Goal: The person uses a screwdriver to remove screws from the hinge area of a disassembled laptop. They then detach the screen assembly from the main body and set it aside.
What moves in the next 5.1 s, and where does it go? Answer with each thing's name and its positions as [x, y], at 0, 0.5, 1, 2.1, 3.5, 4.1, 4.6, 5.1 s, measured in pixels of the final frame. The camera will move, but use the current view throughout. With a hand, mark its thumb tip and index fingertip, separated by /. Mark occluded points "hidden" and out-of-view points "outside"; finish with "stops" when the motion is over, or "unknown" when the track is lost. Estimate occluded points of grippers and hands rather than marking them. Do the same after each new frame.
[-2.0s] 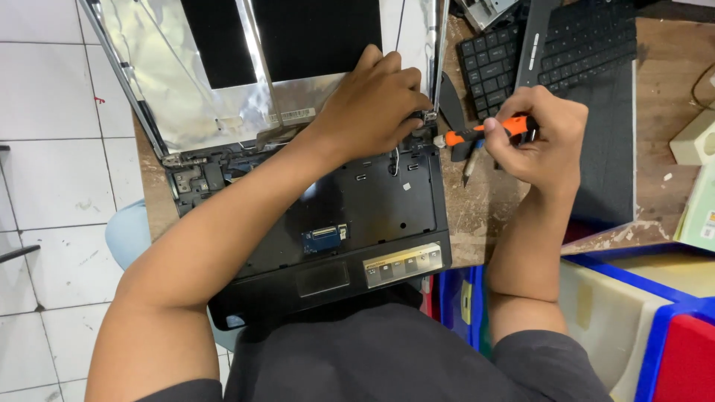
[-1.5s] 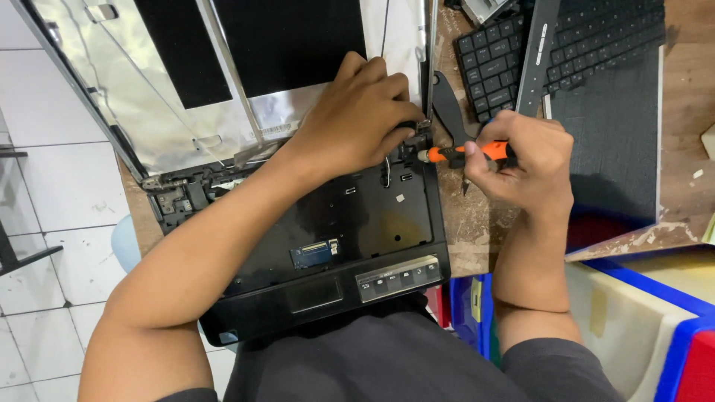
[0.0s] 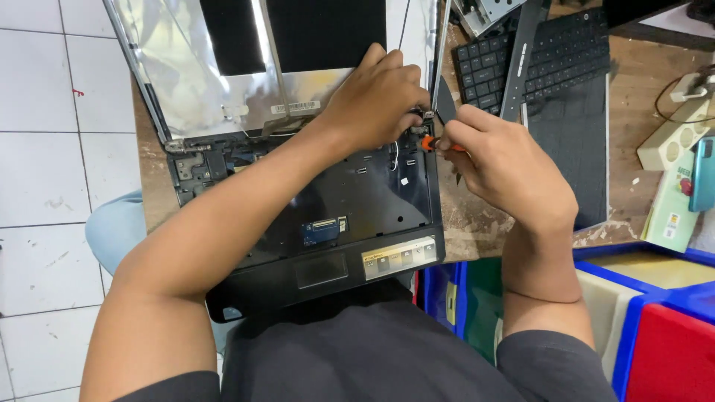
orange and black screwdriver: [445, 144] [450, 137] [456, 127] [449, 133] [448, 131] [451, 128] [447, 128] [472, 123]
foil-lined laptop screen lid: [279, 61] [276, 54] [281, 46] [284, 52] [280, 44] [284, 44] [287, 50] [295, 57]
left hand: [417, 123]/[419, 110] [433, 113]/[438, 109] [435, 145]/[441, 138] [444, 157]/[447, 126] [441, 147]/[432, 145] [451, 147]/[431, 142] [446, 141]/[438, 142] [461, 158]/[458, 110]
right hand: [450, 148]/[464, 151] [443, 135]/[481, 151] [457, 133]/[462, 122] [450, 136]/[467, 127] [442, 147]/[459, 132] [436, 143]/[466, 125] [432, 141]/[453, 123] [464, 130]/[485, 120]

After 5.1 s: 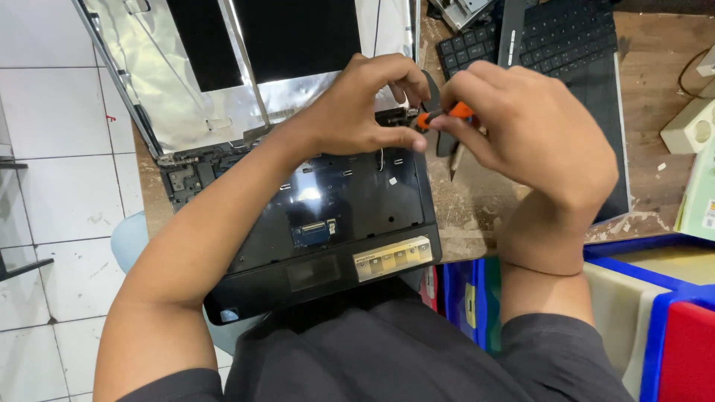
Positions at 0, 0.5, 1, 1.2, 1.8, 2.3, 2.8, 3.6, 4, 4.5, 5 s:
orange and black screwdriver: [445, 115] [481, 98] [490, 96] [501, 90] [487, 91] [457, 94] [393, 40] [358, 16] [220, 68] [94, 115] [90, 128]
foil-lined laptop screen lid: [252, 63] [252, 63] [252, 63] [252, 63] [252, 63] [252, 63] [260, 70] [279, 58] [295, 48] [284, 57] [283, 67]
left hand: [430, 152]/[425, 103] [424, 121]/[426, 102] [421, 99]/[424, 97] [425, 97]/[425, 94] [429, 106]/[432, 92] [438, 128]/[446, 94] [395, 52]/[388, 68] [375, 32]/[366, 48] unknown
right hand: [436, 124]/[458, 111] [477, 100]/[501, 90] [486, 98]/[512, 84] [484, 80]/[528, 75] [470, 71]/[514, 74] [441, 88]/[477, 71] [421, 65]/[437, 59] [425, 75]/[440, 67] [416, 59]/[442, 47] [397, 26]/[412, 2] [446, 23]/outside

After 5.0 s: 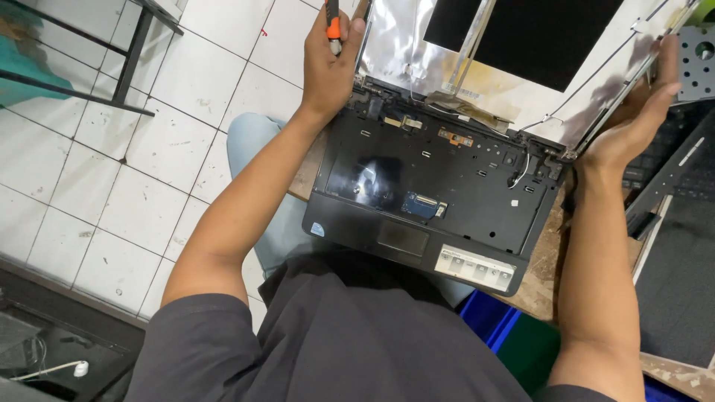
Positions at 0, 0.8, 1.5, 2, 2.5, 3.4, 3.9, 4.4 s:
orange and black screwdriver: [333, 20] [335, 23] [335, 23] [420, 78] [427, 91] [424, 71] [421, 70] [408, 67]
foil-lined laptop screen lid: [497, 56] [498, 69] stops
left hand: [357, 20]/[345, 41] [361, 16]/[344, 39] [360, 16]/[341, 38] [414, 107]/[395, 85] [406, 95]/[397, 99] [391, 90]/[391, 93] [395, 89]/[391, 92] [397, 88]/[387, 93]
right hand: [672, 92]/[673, 40] [681, 101]/[681, 47] [631, 78]/[659, 54] [651, 82]/[670, 69] [486, 122]/[493, 97] [480, 124]/[487, 122] [484, 126]/[479, 128] [484, 124]/[482, 128]

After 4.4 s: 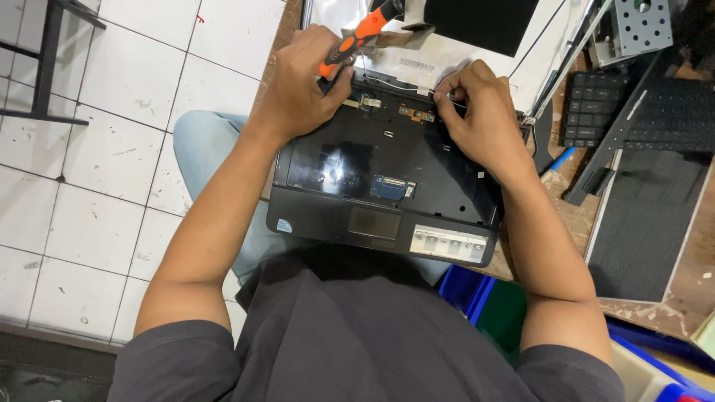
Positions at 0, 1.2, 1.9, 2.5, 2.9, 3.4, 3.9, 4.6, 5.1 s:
orange and black screwdriver: [355, 40] [353, 57] [349, 43] [348, 44] [348, 45] [349, 41] [342, 44] [307, 29] [257, 25]
foil-lined laptop screen lid: [441, 31] [441, 31] [441, 31] [441, 31] [441, 31] [441, 31] [441, 31] [454, 46] [441, 49]
left hand: [347, 64]/[336, 70] [347, 69]/[331, 81] [342, 73]/[323, 81] [343, 72]/[322, 82] [343, 72]/[321, 82] [342, 71]/[326, 79] [327, 67]/[321, 77] [305, 51]/[300, 70] [288, 16]/[273, 31]
right hand: [441, 95]/[440, 99] [506, 129]/[514, 124] [498, 123]/[508, 134] [492, 121]/[511, 131] [487, 122]/[503, 131] [494, 121]/[495, 129] [495, 122]/[499, 129] [496, 123]/[498, 128] [537, 92]/[538, 94]

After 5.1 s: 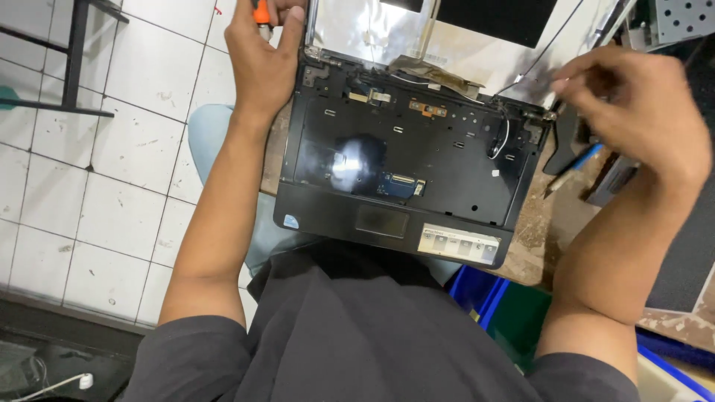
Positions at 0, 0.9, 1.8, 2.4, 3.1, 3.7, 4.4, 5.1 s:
orange and black screwdriver: [263, 16] [270, 7] outside [251, 12] [255, 8] [280, 3] outside outside
foil-lined laptop screen lid: [452, 39] [460, 25] [461, 22] [476, 24] [469, 26] [472, 25] [464, 26] [463, 23]
left hand: [295, 5]/[279, 22] [302, 8]/[295, 23] [315, 26]/[264, 40] [313, 38]/[252, 57] [296, 30]/[257, 54] [298, 18]/[275, 49] [296, 19]/[274, 48] [291, 25]/[273, 48]
right hand: [559, 84]/[560, 86] [593, 66]/[602, 57] [582, 87]/[610, 27] [588, 105]/[620, 60] [588, 93]/[610, 57] [589, 88]/[610, 57] [581, 91]/[608, 62] [580, 87]/[606, 64]

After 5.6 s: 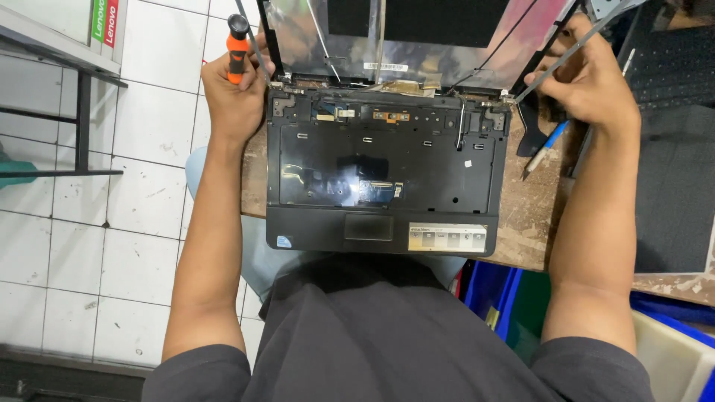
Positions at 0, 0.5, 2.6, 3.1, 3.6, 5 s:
orange and black screwdriver: [237, 49] [233, 47] [374, 138] [284, 139] [307, 157] [526, 161]
left hand: [256, 73]/[242, 93] [264, 59]/[244, 92] [352, 131]/[361, 128] [278, 129]/[279, 144] [279, 167]/[295, 150] [307, 256]/[261, 200]

